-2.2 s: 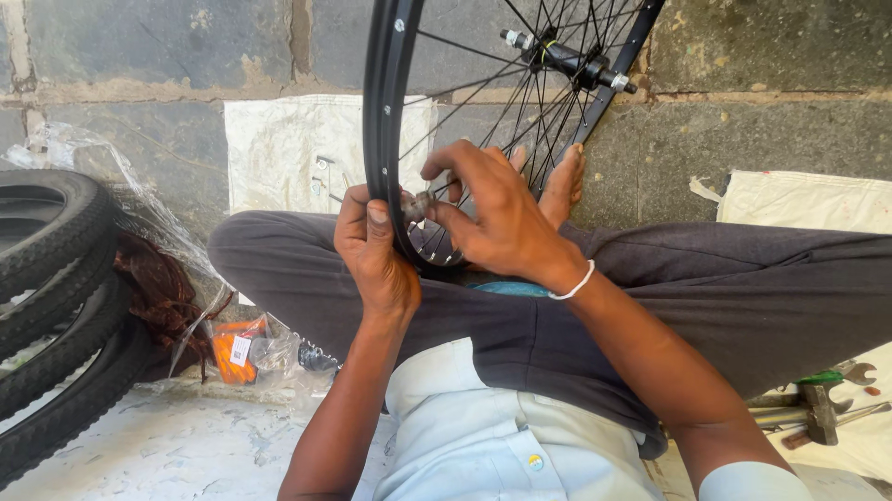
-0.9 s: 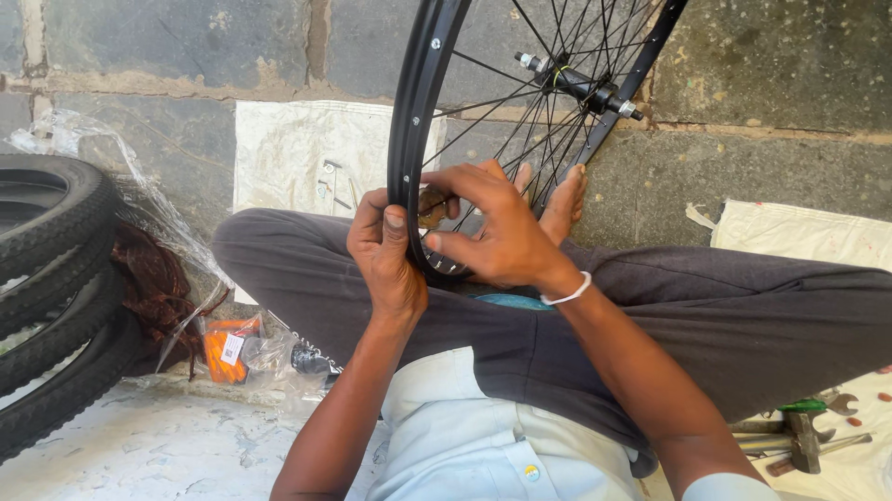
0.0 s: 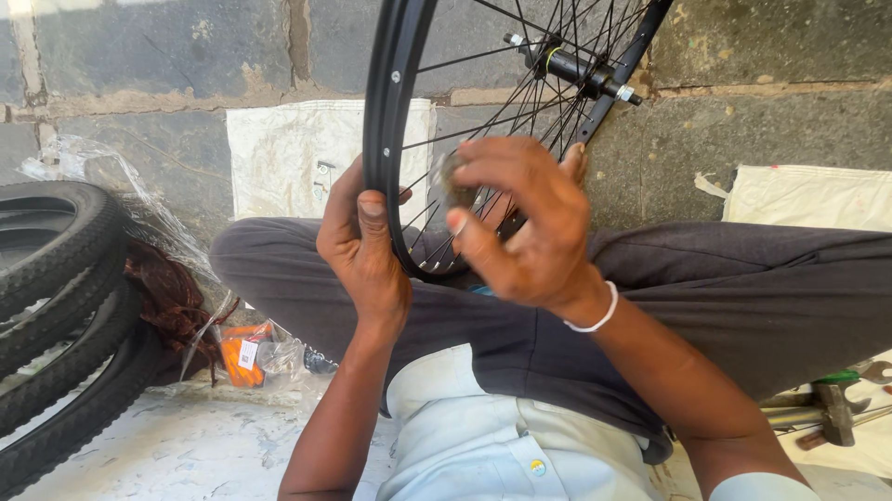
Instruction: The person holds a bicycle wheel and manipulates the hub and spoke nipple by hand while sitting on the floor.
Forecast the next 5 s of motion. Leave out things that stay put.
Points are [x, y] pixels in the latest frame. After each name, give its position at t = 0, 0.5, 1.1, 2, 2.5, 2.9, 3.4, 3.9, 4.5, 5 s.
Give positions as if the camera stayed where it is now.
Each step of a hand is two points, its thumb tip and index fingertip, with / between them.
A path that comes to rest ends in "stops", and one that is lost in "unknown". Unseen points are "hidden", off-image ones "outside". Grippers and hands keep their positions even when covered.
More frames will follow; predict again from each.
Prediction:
black spoked bicycle wheel: [541, 78] [532, 74] [536, 72] [562, 70] [539, 69] [540, 68] [538, 69] [532, 70] [530, 70] [538, 69]
round metal spoke wrench: [453, 178] [397, 188] [396, 188] [433, 172] [409, 178] [412, 189] [417, 184] [410, 180] [408, 175] [418, 181]
left hand: [370, 196]/[375, 158] [353, 192]/[371, 187] [357, 191]/[373, 182] [388, 215]/[407, 182] [365, 185]/[375, 160] [368, 191]/[384, 179] [369, 185]/[387, 171] [371, 180]/[388, 169] [368, 177]/[386, 169] [370, 203]/[373, 189]
right hand: [458, 198]/[458, 161] [414, 209]/[401, 184] [399, 214]/[396, 151] [440, 184]/[442, 156] [429, 217]/[420, 156] [417, 222]/[397, 168] [418, 202]/[421, 152] [419, 207]/[429, 176] [419, 197]/[428, 172] [428, 219]/[448, 199]

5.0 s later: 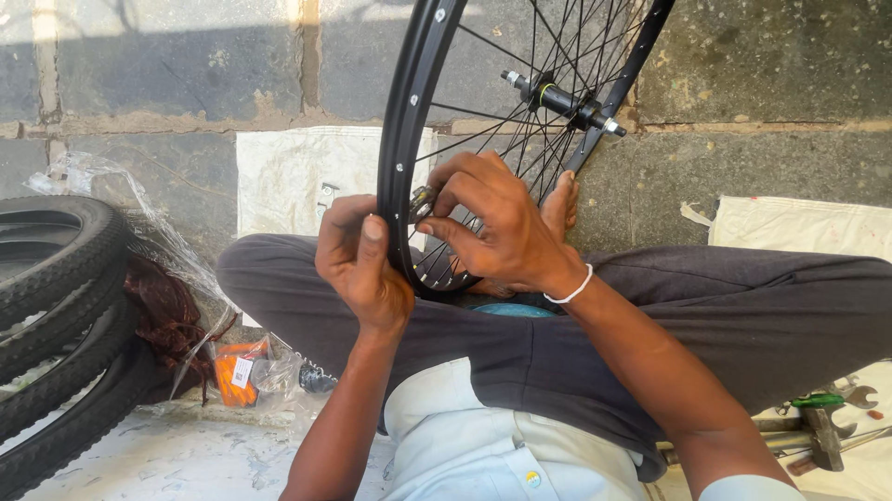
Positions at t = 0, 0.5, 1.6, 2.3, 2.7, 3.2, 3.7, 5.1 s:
round metal spoke wrench: [421, 203] [448, 169] [401, 201] [402, 200] [413, 196] [436, 154] [421, 212] [431, 211]
left hand: [376, 222]/[379, 210] [396, 224]/[399, 188] [364, 198]/[372, 185] [364, 197]/[375, 194] [369, 200]/[381, 212] [388, 223]/[399, 206] [386, 217]/[396, 204] [395, 221]/[407, 207]
right hand: [429, 239]/[448, 221] [441, 189]/[441, 158] [402, 219]/[382, 160] [410, 218]/[403, 187] [414, 224]/[402, 176] [437, 193]/[444, 165] [436, 236]/[424, 206] [436, 230]/[431, 189]

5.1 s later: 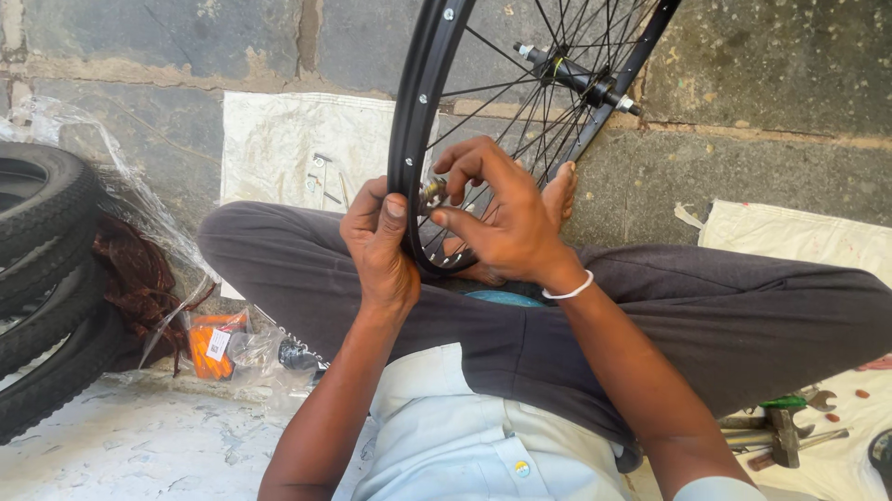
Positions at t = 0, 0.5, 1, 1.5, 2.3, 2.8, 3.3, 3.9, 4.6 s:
black spoked bicycle wheel: [549, 86] [555, 87] [570, 93] [553, 88] [552, 89] [559, 86] [564, 85] [572, 96] [569, 96]
round metal spoke wrench: [433, 192] [437, 204] [453, 222] [487, 151] [413, 179] [418, 178] [429, 172] [514, 126] [441, 157]
left hand: [394, 199]/[406, 186] [403, 206]/[410, 186] [421, 232]/[422, 198] [380, 173]/[386, 145] [373, 179]/[384, 178] [382, 182]/[392, 173] [389, 177]/[402, 165] [402, 177]/[401, 130] [392, 159]/[405, 152]
right hand: [437, 212]/[435, 169] [448, 232]/[435, 176] [458, 229]/[448, 197] [464, 173]/[482, 139] [420, 205]/[417, 170] [416, 187]/[421, 127] [434, 191]/[442, 167] [489, 164]/[510, 129] [440, 202]/[432, 147]

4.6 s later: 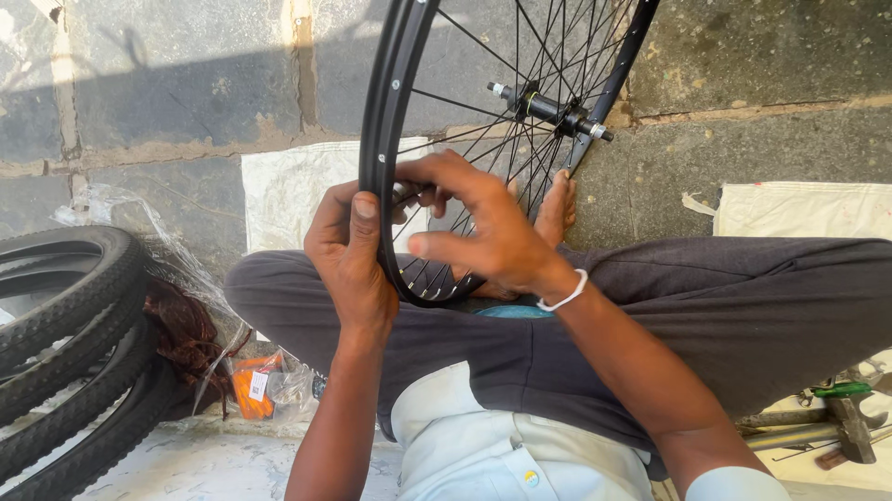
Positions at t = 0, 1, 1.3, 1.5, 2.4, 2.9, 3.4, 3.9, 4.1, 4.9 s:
round metal spoke wrench: [407, 193] [401, 199] [403, 195] [396, 193] [416, 191] [420, 208] [393, 213] stops
left hand: [365, 201]/[383, 191] [363, 192]/[380, 184] [361, 191]/[379, 184] [358, 189]/[378, 187] [375, 180]/[393, 168] [373, 219]/[370, 189] [356, 216]/[369, 209] stops
right hand: [413, 234]/[397, 185] [416, 201]/[412, 161] [414, 201]/[407, 164] [409, 220]/[401, 185] [415, 196]/[418, 173] [428, 218]/[435, 179] [399, 229]/[395, 198] [404, 228]/[387, 181] [405, 214]/[395, 183] [396, 228]/[387, 182]

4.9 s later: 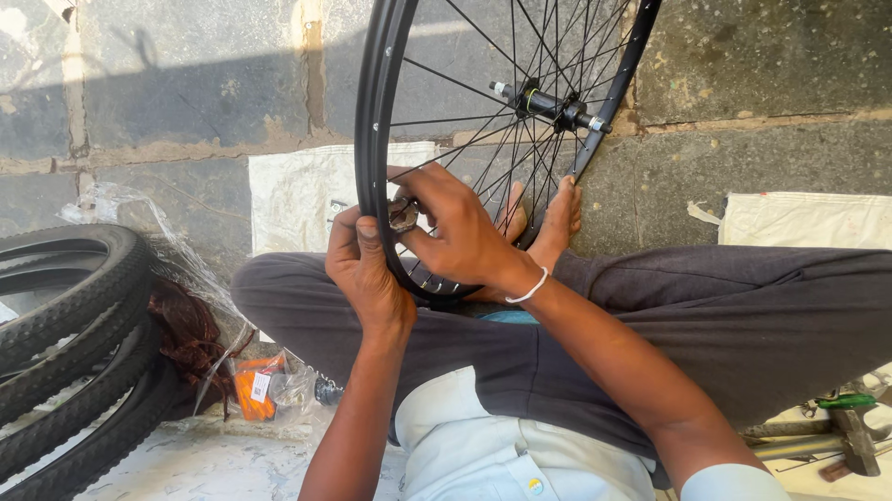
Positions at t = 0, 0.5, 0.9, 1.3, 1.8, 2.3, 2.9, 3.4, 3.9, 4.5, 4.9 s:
black spoked bicycle wheel: [521, 111] [532, 113] [561, 107] [540, 116] [529, 117] [518, 117] [518, 115] [517, 116] [518, 113] [530, 115] [537, 121]
round metal spoke wrench: [403, 214] [418, 213] [459, 210] [450, 172] [424, 226] [414, 234] [410, 228] [408, 226] [406, 223] [432, 220] [452, 208]
left hand: [365, 223]/[378, 213] [387, 230]/[396, 204] [422, 256]/[432, 228] [404, 244]/[408, 203] [387, 237]/[392, 208] [367, 231]/[391, 225] [372, 231]/[394, 225] [366, 233]/[389, 226] [372, 232]/[392, 217] [390, 245]/[405, 225] [392, 220]/[387, 177]
right hand: [403, 232]/[395, 186] [418, 234]/[426, 210] [452, 226]/[452, 192] [448, 192]/[450, 161] [434, 266]/[422, 212] [420, 256]/[419, 221] [418, 252]/[419, 225] [422, 255]/[400, 207] [422, 239]/[421, 216] [430, 246]/[437, 220] [445, 227]/[464, 185]

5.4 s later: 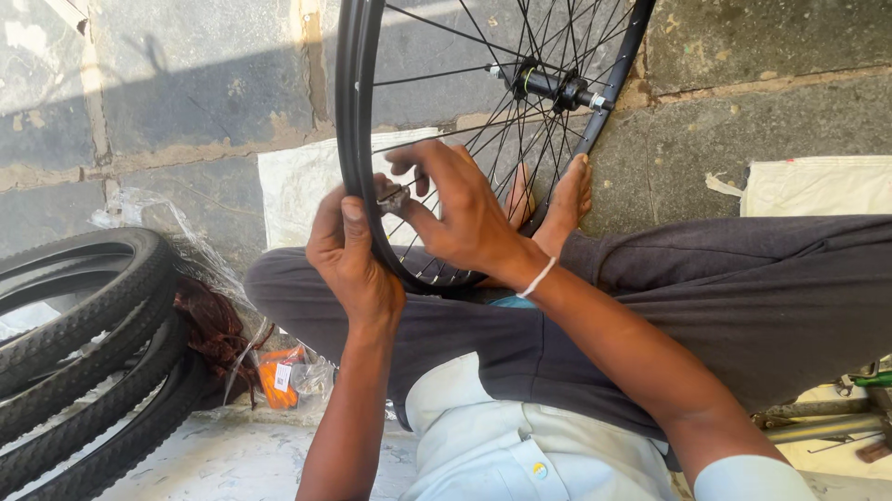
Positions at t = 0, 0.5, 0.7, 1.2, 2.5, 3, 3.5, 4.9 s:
round metal spoke wrench: [393, 199] [381, 189] [388, 193] [395, 193] [395, 179] [402, 180] [398, 179] [405, 169]
left hand: [348, 204]/[366, 196] [343, 200]/[359, 197] [347, 206]/[359, 194] [354, 195]/[379, 187] [355, 182]/[366, 153] [353, 180]/[368, 159] [355, 179]/[373, 161] [368, 179]/[395, 166]
right hand: [400, 198]/[390, 153] [382, 219]/[375, 163] [396, 206]/[382, 147] [408, 206]/[407, 187] [411, 200]/[397, 170] [397, 202]/[398, 142] [403, 190]/[409, 157] [400, 195]/[412, 170]

